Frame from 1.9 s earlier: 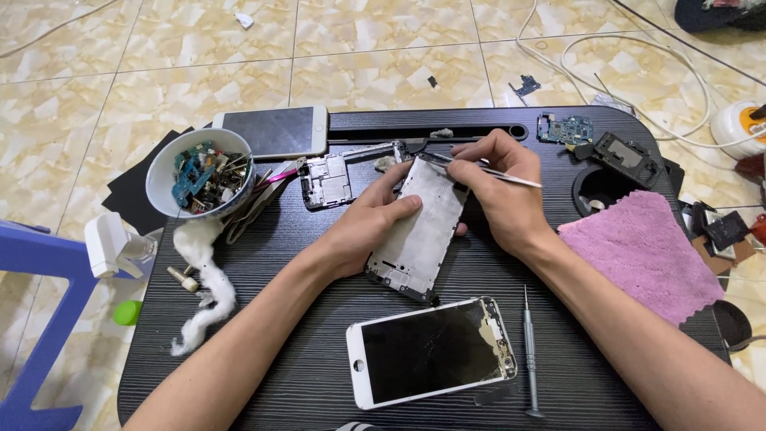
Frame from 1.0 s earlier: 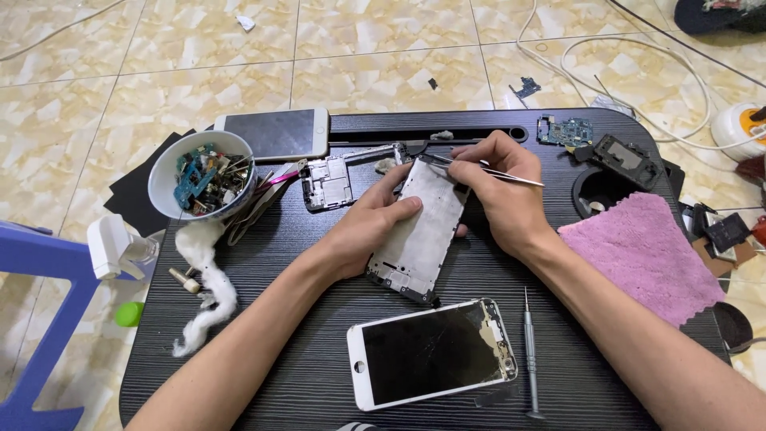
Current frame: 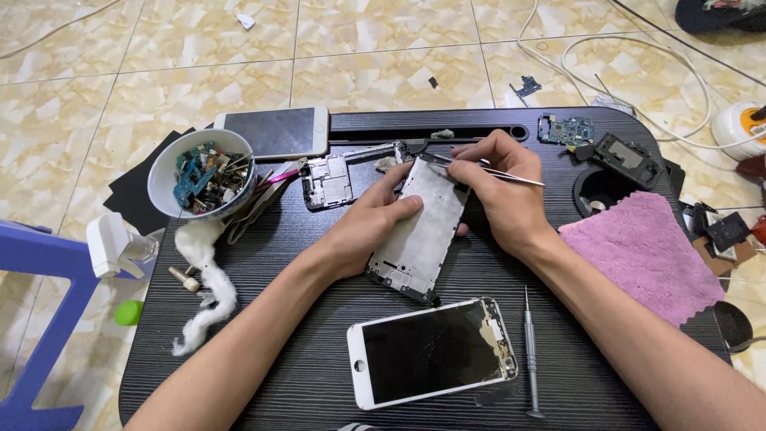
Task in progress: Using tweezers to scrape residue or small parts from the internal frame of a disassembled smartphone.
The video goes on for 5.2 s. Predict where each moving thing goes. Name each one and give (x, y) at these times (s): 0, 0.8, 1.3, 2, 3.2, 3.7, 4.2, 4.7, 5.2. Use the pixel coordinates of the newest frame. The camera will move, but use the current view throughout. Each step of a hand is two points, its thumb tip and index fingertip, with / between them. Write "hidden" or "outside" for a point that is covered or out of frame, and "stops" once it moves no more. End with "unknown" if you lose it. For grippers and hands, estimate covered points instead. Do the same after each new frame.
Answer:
metal tweezers: (486, 171) (484, 174) (483, 174) (483, 173) (484, 175) (484, 173) (476, 177) (471, 179) (471, 182)
right hand: (453, 166)/(463, 159) (452, 169)/(462, 161) (450, 170)/(459, 162) (451, 168)/(461, 161) (449, 171)/(457, 165) (450, 169)/(459, 164) (433, 180)/(448, 163) (437, 176)/(448, 165) (440, 175)/(447, 165)

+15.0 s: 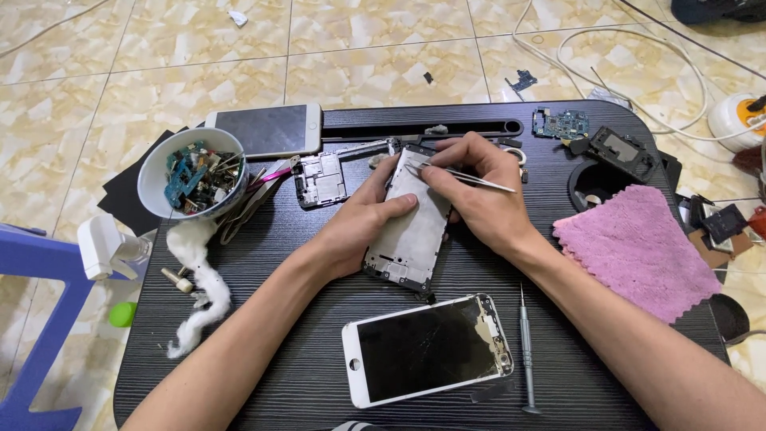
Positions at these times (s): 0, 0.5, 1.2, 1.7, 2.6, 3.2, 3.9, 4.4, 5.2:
silver phone frame plate: (409, 219) (409, 219) (411, 221) (408, 224) (407, 226) (407, 225) (406, 226) (406, 226) (395, 233)
left hand: (414, 198)/(409, 154) (415, 200)/(409, 156) (417, 198)/(410, 160) (427, 203)/(420, 170) (420, 203)/(412, 169) (419, 201)/(412, 168) (419, 201)/(412, 168) (418, 200)/(410, 166) (406, 204)/(401, 182)
right hand: (427, 170)/(434, 160) (429, 169)/(436, 159) (433, 167)/(440, 156) (433, 167)/(440, 157) (432, 168)/(440, 158) (439, 163)/(445, 154) (428, 168)/(437, 160) (430, 169)/(438, 160) (435, 161)/(446, 148)

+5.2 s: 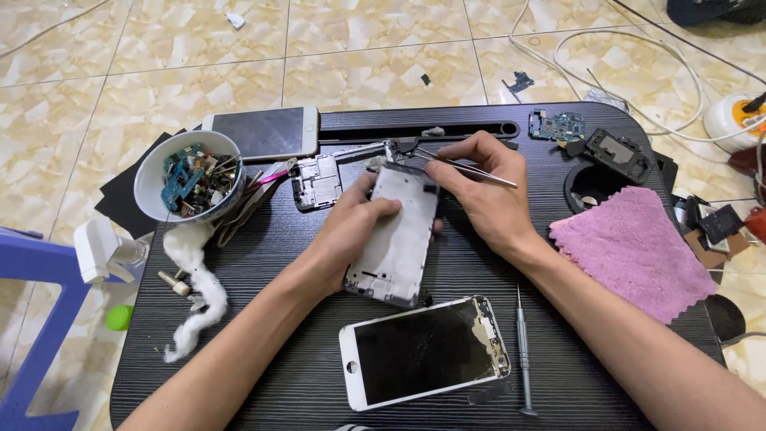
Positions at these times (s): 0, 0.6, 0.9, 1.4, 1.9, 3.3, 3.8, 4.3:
silver phone frame plate: (393, 235) (389, 227) (381, 217) (396, 272) (394, 241) (398, 216) (393, 238) (393, 246)
metal tweezers: (467, 168) (476, 164) (480, 166) (466, 173) (478, 167) (460, 175) (453, 163) (429, 161)
left hand: (403, 206)/(398, 184) (410, 199)/(407, 170) (374, 190)/(373, 169) (414, 245)/(418, 209) (400, 215)/(392, 180) (398, 201)/(379, 135) (400, 223)/(400, 154) (403, 232)/(413, 170)
right hand: (432, 163)/(443, 150) (442, 153)/(448, 145) (446, 154)/(455, 152) (435, 167)/(445, 160) (450, 154)/(460, 154) (439, 173)/(448, 161) (428, 164)/(435, 153) (406, 166)/(409, 149)

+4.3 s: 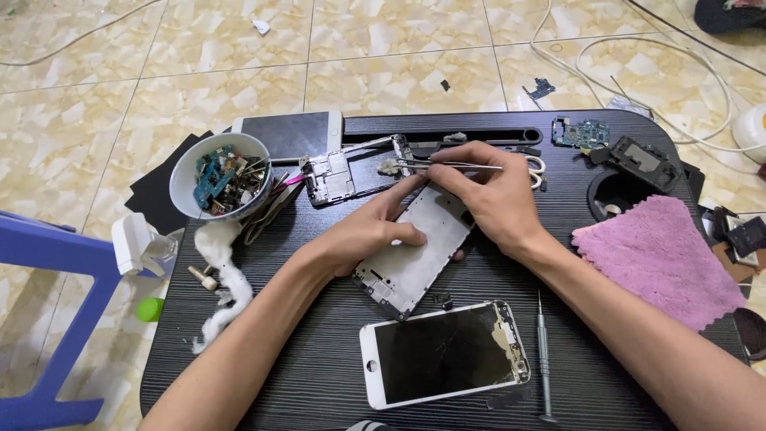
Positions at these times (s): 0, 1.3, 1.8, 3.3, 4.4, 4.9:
silver phone frame plate: (414, 248) (424, 230) (423, 230) (428, 237) (428, 228) (428, 229)
metal tweezers: (451, 165) (468, 178) (467, 182) (472, 163) (488, 171) (484, 174)
small dirty cotton wad: (388, 168) (408, 162) (404, 171) (388, 162) stops
left hand: (425, 235)/(434, 174) (423, 213)/(409, 161) (423, 213)/(410, 164) (430, 219)/(420, 173) (427, 208)/(415, 155) (428, 209)/(417, 156)
right hand: (429, 170)/(432, 153) (449, 181)/(453, 165) (447, 185)/(447, 171) (448, 164)/(454, 151) (456, 170)/(452, 157) (458, 169)/(453, 158)

